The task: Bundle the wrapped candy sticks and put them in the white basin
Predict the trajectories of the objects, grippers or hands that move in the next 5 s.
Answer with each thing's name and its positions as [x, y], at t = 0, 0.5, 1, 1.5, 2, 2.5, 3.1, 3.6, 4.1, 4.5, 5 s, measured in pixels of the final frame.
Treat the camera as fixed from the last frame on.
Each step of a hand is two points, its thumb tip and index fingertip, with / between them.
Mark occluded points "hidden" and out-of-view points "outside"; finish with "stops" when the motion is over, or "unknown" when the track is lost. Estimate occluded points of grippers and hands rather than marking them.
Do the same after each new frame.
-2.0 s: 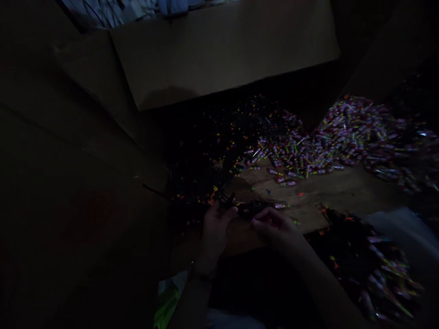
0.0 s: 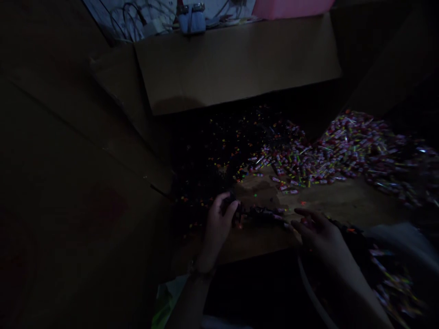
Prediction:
bundle of dark candy sticks with colorful ends: [264, 218] [268, 218] [269, 218] [277, 215] [266, 217] [266, 217] [266, 217] [266, 217] [266, 217] [266, 217] [262, 219]
left hand: [237, 201]/[233, 193] [258, 222]/[263, 210] [255, 228]/[265, 220] [264, 220]/[273, 214] [242, 216]/[245, 207] [224, 223]/[225, 215] [219, 213]/[211, 204] [235, 211]/[231, 201] [239, 199]/[232, 192] [243, 198]/[235, 190] [237, 200]/[230, 194]
right hand: [290, 219]/[292, 212] [279, 224]/[272, 214] [282, 226]/[280, 222] [302, 210]/[295, 205] [286, 183]/[288, 184] [292, 177]/[293, 181] [285, 176]/[284, 176] [275, 178]/[273, 172] [283, 185]/[277, 192] [264, 203]/[262, 201] [255, 220]/[251, 213]

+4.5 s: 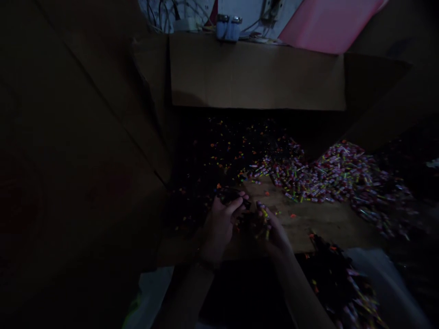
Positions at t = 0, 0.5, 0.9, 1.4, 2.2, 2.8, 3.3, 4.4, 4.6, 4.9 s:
bundle of dark candy sticks with colorful ends: [254, 222] [255, 223] [247, 217] [249, 219] [247, 216] [257, 221] [261, 223] [269, 221] stops
left hand: [244, 199]/[236, 190] [238, 199]/[231, 193] [244, 205]/[237, 199] [246, 208]/[240, 204] [254, 235]/[236, 192] [258, 233]/[241, 197] [223, 186]/[226, 179] [269, 226]/[268, 207] [269, 229]/[267, 219] [266, 229]/[265, 210]
right hand: [262, 207]/[259, 205] [251, 222]/[247, 215] [256, 230]/[255, 214] [256, 237]/[256, 219] [259, 233]/[261, 224] [270, 232]/[270, 225] [283, 224]/[280, 215] [278, 222]/[271, 218] [276, 227]/[269, 223] [276, 220]/[273, 219]

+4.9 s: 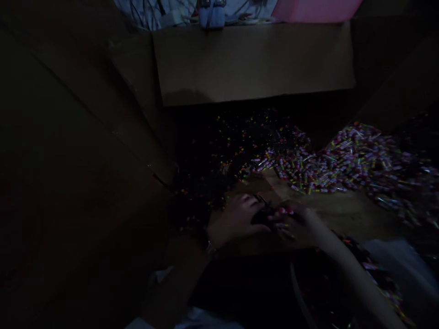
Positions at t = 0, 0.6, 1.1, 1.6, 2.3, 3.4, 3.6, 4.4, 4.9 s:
bundle of dark candy sticks with colorful ends: [269, 218] [262, 217] [267, 212] [265, 215] [267, 213] [263, 211] [261, 213] [259, 216] [266, 214]
left hand: [268, 225]/[267, 206] [229, 183]/[232, 174] [257, 203]/[264, 190] [257, 206]/[267, 194] [263, 225]/[257, 204] [251, 204]/[252, 195] [246, 200]/[248, 195] [244, 210]/[249, 206] [259, 235]/[260, 201]
right hand: [279, 216]/[276, 214] [274, 208]/[271, 205] [280, 207]/[275, 201] [282, 212]/[275, 205] [276, 206]/[276, 200] [276, 203]/[270, 197] [285, 211]/[282, 204] [276, 222]/[272, 214] [307, 207]/[300, 200]

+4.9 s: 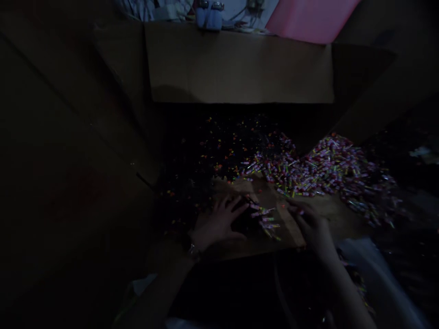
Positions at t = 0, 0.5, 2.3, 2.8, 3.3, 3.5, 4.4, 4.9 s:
bundle of dark candy sticks with colorful ends: [255, 218] [340, 269] hidden hidden hidden hidden hidden hidden
left hand: [247, 238]/[250, 204] [321, 291]/[333, 253] [212, 224]/[213, 212] [207, 223]/[215, 212] [207, 223]/[211, 212] [204, 225]/[210, 215] [201, 228]/[208, 218] [206, 222]/[210, 218]

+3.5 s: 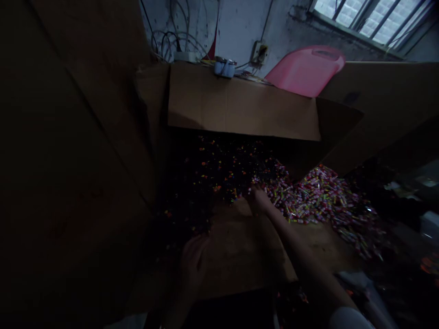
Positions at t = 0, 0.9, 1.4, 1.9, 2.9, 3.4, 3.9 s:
handful of red and pink wrapped candies: hidden hidden [270, 188] [294, 210] [290, 212] [285, 261] [276, 264]
small bunch of black candy sticks: hidden hidden hidden hidden hidden [214, 209] [222, 216]
left hand: [202, 252]/[209, 240] [198, 256]/[206, 244] [204, 249]/[208, 244] [205, 249]/[209, 243] [207, 247]/[215, 237] [227, 227]/[222, 224] [229, 217]/[225, 210]
right hand: [247, 194]/[248, 190] [239, 198]/[238, 192] [261, 188]/[261, 185] [286, 208]/[286, 207] [281, 211]/[282, 206] [272, 261]/[274, 254] [262, 265]/[263, 258]

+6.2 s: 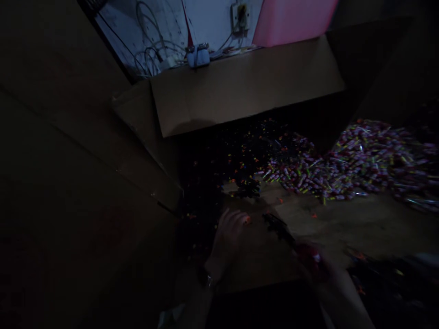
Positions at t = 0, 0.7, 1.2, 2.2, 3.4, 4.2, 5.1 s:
handful of red and pink wrapped candies: [310, 258] [286, 250] [287, 257] [306, 251] [314, 261] [309, 254] [302, 250]
small bunch of black candy sticks: [278, 228] [248, 223] [247, 227] [276, 223] [281, 232] [279, 241] [267, 237]
left hand: [244, 225]/[251, 217] [248, 216]/[237, 211] [248, 221]/[241, 215] [266, 233]/[276, 223] [273, 248]/[275, 247] [225, 209]/[211, 200] [263, 242]/[268, 229]
right hand: [295, 258]/[296, 246] [267, 248]/[270, 243] [277, 258]/[277, 245] [287, 250]/[290, 246] [294, 259]/[295, 254] [303, 258]/[297, 245] [286, 253]/[282, 240]

